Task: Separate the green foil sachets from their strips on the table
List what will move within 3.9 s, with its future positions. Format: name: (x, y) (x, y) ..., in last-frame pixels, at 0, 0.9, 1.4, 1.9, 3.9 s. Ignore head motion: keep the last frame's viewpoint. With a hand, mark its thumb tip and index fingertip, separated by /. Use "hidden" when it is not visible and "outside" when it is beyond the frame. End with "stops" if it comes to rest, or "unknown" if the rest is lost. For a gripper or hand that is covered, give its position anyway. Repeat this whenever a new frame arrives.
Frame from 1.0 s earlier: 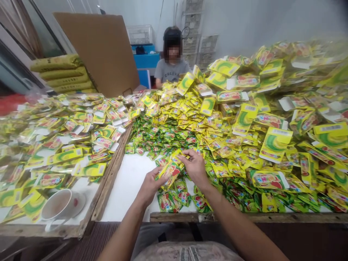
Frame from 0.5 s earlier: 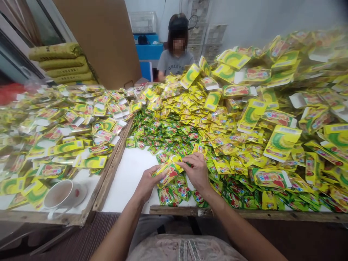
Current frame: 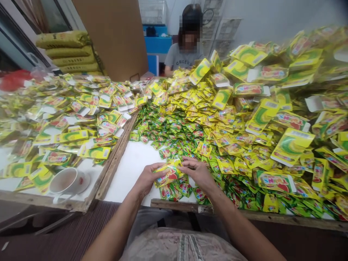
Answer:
left hand: (169, 172)/(170, 166) (165, 174)/(166, 168) (166, 173)/(169, 167) (116, 113)/(99, 107) (203, 177)/(196, 174)
right hand: (179, 168)/(181, 169) (173, 172)/(169, 174) (167, 171)/(166, 164) (197, 154)/(197, 145) (277, 184)/(271, 180)

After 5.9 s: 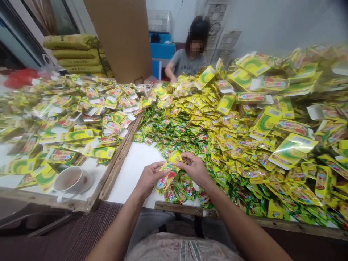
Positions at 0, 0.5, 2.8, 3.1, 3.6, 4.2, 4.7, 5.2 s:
yellow printed carton: (225, 86) (225, 86) (225, 86) (225, 86) (217, 86) (163, 159) (160, 155) (158, 173)
yellow foil sachet: hidden hidden hidden hidden hidden hidden (195, 110) (169, 161)
left hand: (171, 171)/(170, 164) (171, 174)/(170, 164) (156, 143)/(151, 138) (158, 145)/(157, 142) (160, 149)/(161, 144) (166, 153)/(167, 152) (160, 153)/(157, 152) (159, 172)/(158, 169)
right hand: (174, 163)/(178, 161) (177, 164)/(179, 163) (185, 101)/(184, 95) (194, 113)/(195, 110) (216, 92)/(219, 84) (180, 154)/(170, 152) (197, 114)/(197, 109) (168, 160)/(168, 162)

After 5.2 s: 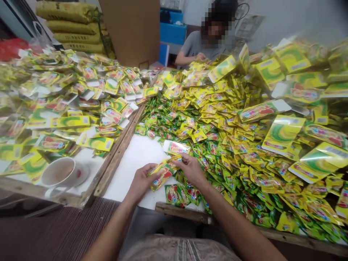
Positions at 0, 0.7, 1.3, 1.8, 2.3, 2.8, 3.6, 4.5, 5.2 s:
yellow printed carton: (162, 174) (147, 177) (139, 177) (140, 172) (138, 173) (138, 173) (143, 169) (153, 180) hidden
green foil sachet: hidden (169, 167) (164, 170) (165, 165) (162, 170) (166, 172) (153, 160) hidden hidden
left hand: (163, 173)/(161, 169) (148, 174)/(144, 168) (140, 173)/(137, 167) (141, 169)/(137, 165) (167, 173)/(167, 176) (171, 176)/(170, 177) (146, 178)/(135, 168) (159, 173)/(158, 165) unknown
right hand: (173, 160)/(173, 161) (170, 172)/(169, 166) (162, 171)/(170, 172) (164, 166)/(167, 167) (168, 170)/(171, 174) (171, 169)/(171, 168) (149, 159)/(156, 160) (165, 169)/(165, 156) (181, 148)/(182, 139)

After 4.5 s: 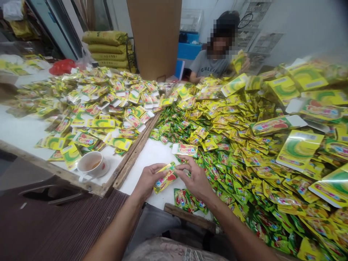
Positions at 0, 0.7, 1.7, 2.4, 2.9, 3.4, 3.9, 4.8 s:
yellow printed carton: (185, 150) (186, 147) (168, 173) (171, 177) (168, 177) (169, 178) (168, 183) (180, 172)
green foil sachet: hidden hidden hidden hidden (185, 160) (184, 160) (179, 167) hidden
yellow foil sachet: hidden hidden (186, 151) (177, 165) hidden hidden hidden hidden
right hand: (176, 170)/(176, 159) (191, 153)/(193, 145) (188, 153)/(187, 148) (181, 163)/(181, 159) (190, 168)/(186, 161) (186, 159)/(183, 159) (177, 169)/(177, 167) (178, 164)/(178, 170)

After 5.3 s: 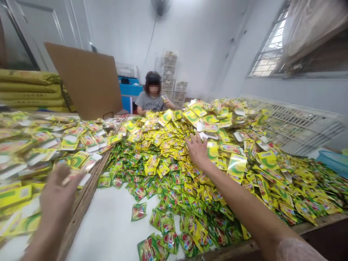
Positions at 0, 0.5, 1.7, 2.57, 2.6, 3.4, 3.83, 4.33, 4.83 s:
yellow printed carton: (198, 137) (192, 139) (126, 226) (108, 236) (107, 236) (122, 230) (122, 231) (128, 224) hidden
left hand: (95, 171)/(81, 167) (131, 199)/(129, 200) (125, 233)/(123, 224) (107, 239)/(106, 224) (108, 239)/(106, 224) (122, 233)/(123, 217) (123, 228)/(124, 215) (129, 218)/(134, 209) (75, 159)/(62, 156)
right hand: (192, 148)/(185, 141) (195, 145)/(190, 139) (139, 202)/(142, 200) (138, 217)/(141, 208) (139, 215)/(142, 208) (136, 212)/(134, 214) (132, 215)/(133, 204) (130, 216)/(131, 194) (201, 155)/(213, 144)

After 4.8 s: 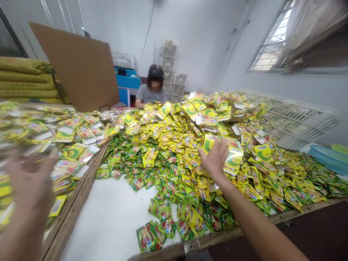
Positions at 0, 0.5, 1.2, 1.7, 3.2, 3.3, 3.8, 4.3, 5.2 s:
yellow printed carton: (210, 144) (194, 145) (130, 204) (128, 223) (124, 232) (125, 227) (116, 225) (120, 225) (130, 216)
green foil sachet: hidden hidden hidden (135, 195) (138, 210) (136, 207) hidden hidden hidden
green foil sachet: (146, 238) (146, 238) (146, 238) (146, 238) (146, 238) (146, 238) (143, 235) (140, 196) hidden
left hand: (71, 150)/(57, 147) (133, 188)/(132, 192) (130, 207)/(125, 203) (129, 224)/(128, 210) (123, 229)/(126, 215) (126, 226)/(127, 213) (116, 223)/(115, 211) (121, 222)/(118, 213) (132, 210)/(130, 201)
right hand: (199, 148)/(211, 137) (192, 151)/(204, 139) (164, 161)/(163, 161) (141, 193)/(144, 188) (134, 211)/(136, 212) (134, 209)/(134, 206) (146, 239)/(148, 222) (142, 191)/(145, 186) (177, 175)/(176, 176)

